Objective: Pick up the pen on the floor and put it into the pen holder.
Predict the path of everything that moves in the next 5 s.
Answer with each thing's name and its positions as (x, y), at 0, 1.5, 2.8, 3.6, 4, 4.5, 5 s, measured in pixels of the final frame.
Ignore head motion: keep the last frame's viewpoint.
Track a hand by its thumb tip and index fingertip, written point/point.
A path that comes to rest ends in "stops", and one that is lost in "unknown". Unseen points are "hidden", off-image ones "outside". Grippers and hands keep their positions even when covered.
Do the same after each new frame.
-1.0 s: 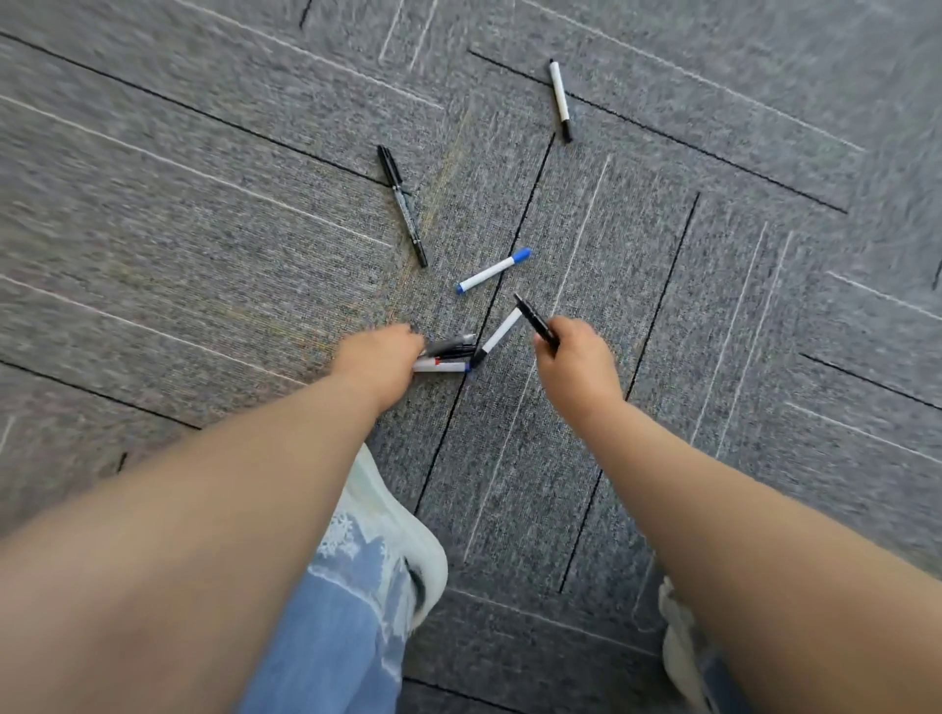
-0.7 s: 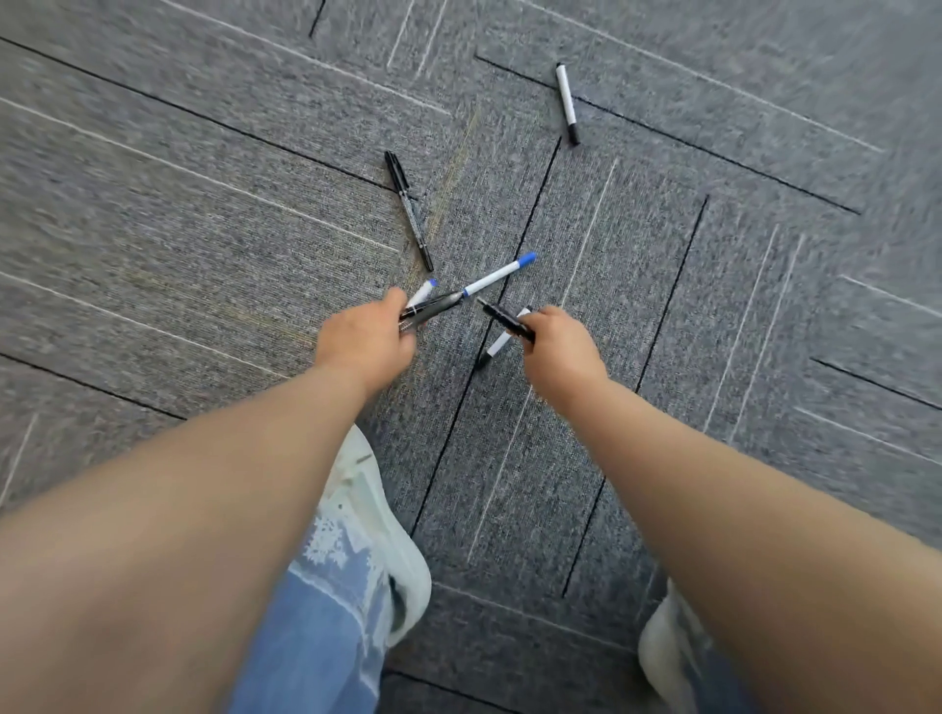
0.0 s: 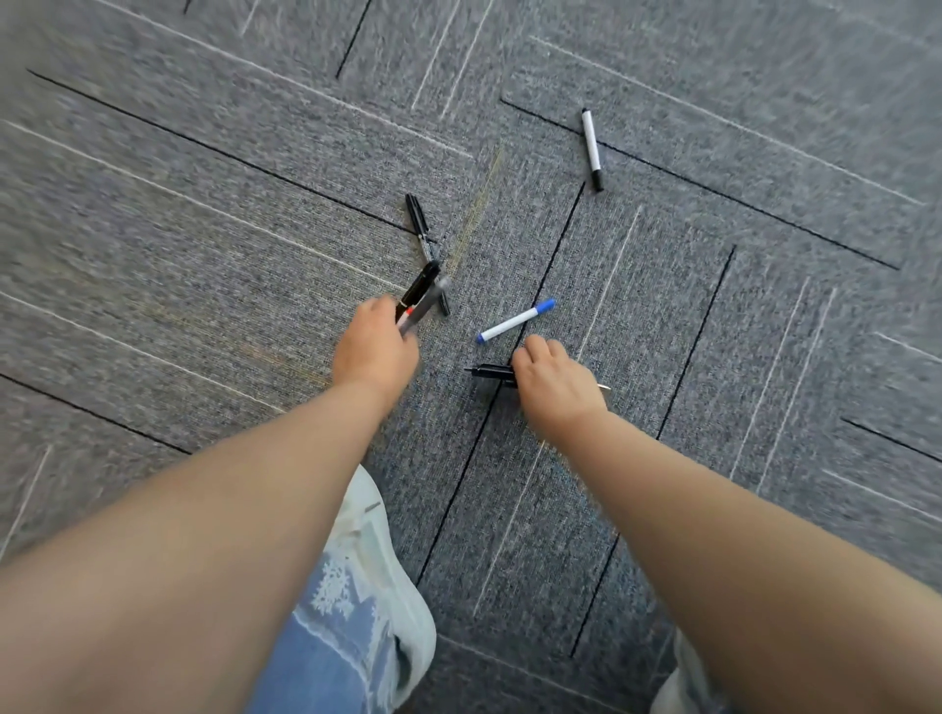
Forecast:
bunch of pens: (418, 300) (416, 278) (455, 257) outside hidden hidden hidden
black click pen: (508, 375) (503, 316) (592, 232) outside hidden hidden hidden
white marker with blue cap: (515, 321) (503, 329) (585, 248) hidden hidden hidden hidden
black permanent marker: (427, 250) (427, 250) (449, 263) outside hidden hidden hidden
white marker with black cap: (592, 149) (592, 149) (601, 223) hidden hidden hidden hidden
left hand: (407, 324)/(399, 321) (416, 296)/(400, 287) (470, 262)/(459, 259) outside unknown
right hand: (533, 373)/(516, 358) (520, 334)/(514, 301) (584, 244)/(589, 242) outside unknown

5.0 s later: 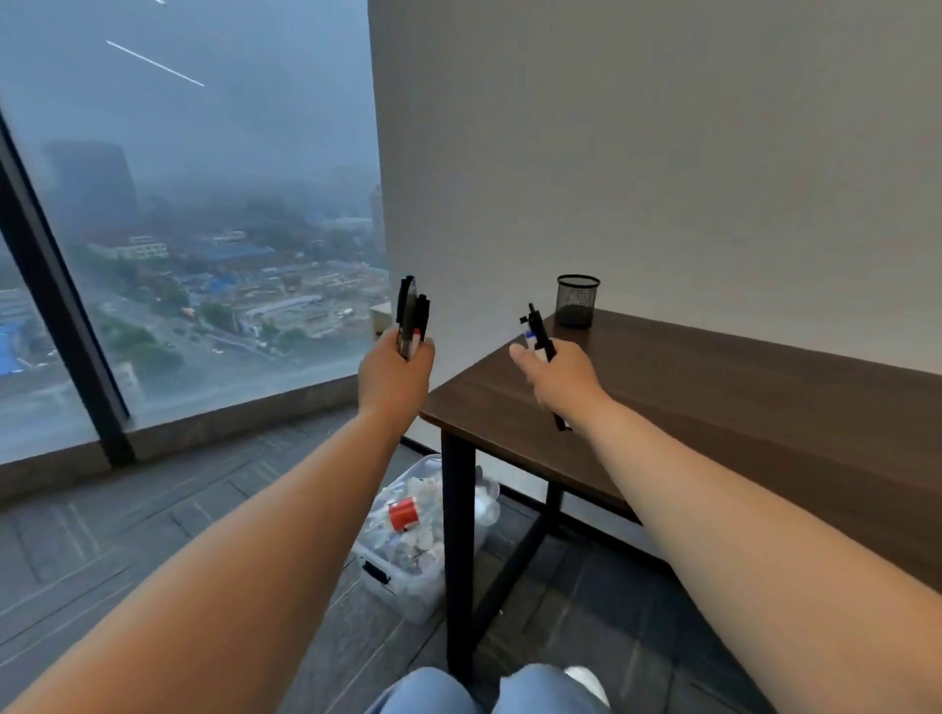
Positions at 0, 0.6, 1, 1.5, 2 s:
bunch of pens: (414, 324) (530, 270) (526, 258) (529, 258) (554, 245)
black click pen: (545, 346) (618, 286) (610, 266) (601, 251) hidden
white marker with blue cap: (531, 343) (611, 286) (604, 266) (593, 255) (577, 307)
black permanent marker: (402, 314) (524, 262) (519, 250) (522, 251) (541, 234)
left hand: (425, 336)/(426, 351) (537, 277)/(531, 289) (536, 263)/(532, 272) (537, 262)/(537, 270) (561, 236)/(564, 243)
right hand: (513, 342)/(533, 370) (595, 281)/(607, 300) (590, 265)/(595, 278) (582, 246)/(578, 259) (610, 269)/(597, 286)

